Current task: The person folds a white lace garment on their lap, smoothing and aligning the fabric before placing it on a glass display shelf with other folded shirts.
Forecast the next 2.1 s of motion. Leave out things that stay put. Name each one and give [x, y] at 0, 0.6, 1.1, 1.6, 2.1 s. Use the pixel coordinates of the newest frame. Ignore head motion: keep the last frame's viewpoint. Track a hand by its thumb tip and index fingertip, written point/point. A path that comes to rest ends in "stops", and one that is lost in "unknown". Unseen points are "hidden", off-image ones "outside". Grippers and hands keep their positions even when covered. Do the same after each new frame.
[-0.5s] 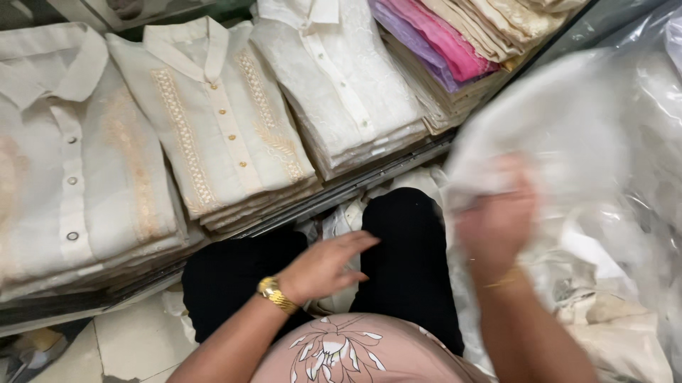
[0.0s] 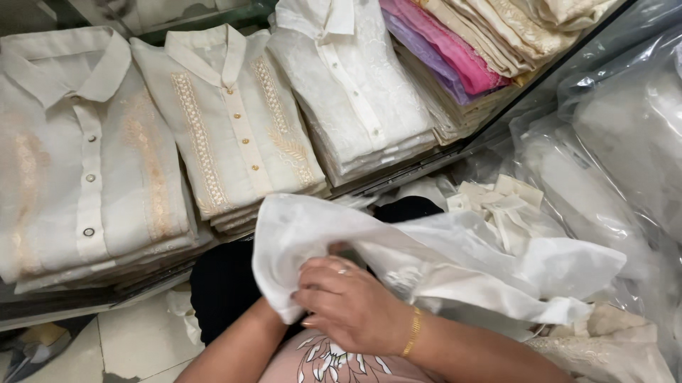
sheer white lace garment: [410, 253] [354, 248] [319, 241] [299, 240] [263, 248]
left hand: [319, 236]/[317, 229] [186, 237]/[190, 218] [181, 278]/[189, 265] [172, 302]/[173, 274] [122, 373]/[128, 376]
right hand: [309, 322]/[298, 302] [472, 271]/[480, 248] [422, 174]/[429, 147] [431, 253]/[432, 217] [542, 191]/[539, 195]

